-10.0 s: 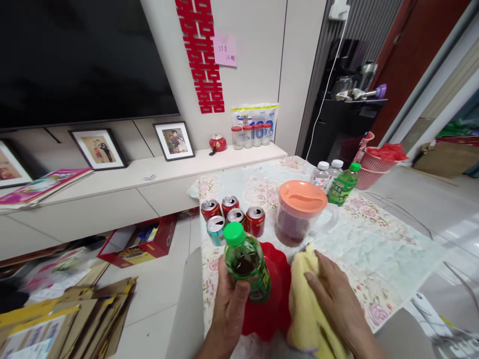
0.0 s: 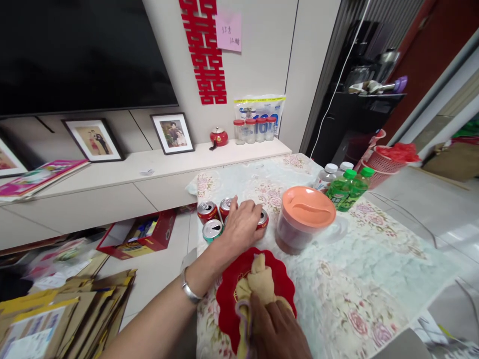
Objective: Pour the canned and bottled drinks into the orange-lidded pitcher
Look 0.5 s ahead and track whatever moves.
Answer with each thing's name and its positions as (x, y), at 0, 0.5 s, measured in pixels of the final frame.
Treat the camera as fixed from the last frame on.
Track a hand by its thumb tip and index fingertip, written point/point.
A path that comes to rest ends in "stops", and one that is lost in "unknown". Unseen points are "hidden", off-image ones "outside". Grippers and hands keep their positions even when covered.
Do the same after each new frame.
yellow cloth: (256, 292) (372, 309)
red drink can: (260, 224) (258, 279)
left hand: (259, 227)/(261, 215) (250, 285)/(263, 257)
right hand: (263, 319)/(249, 296) (378, 311)/(377, 291)

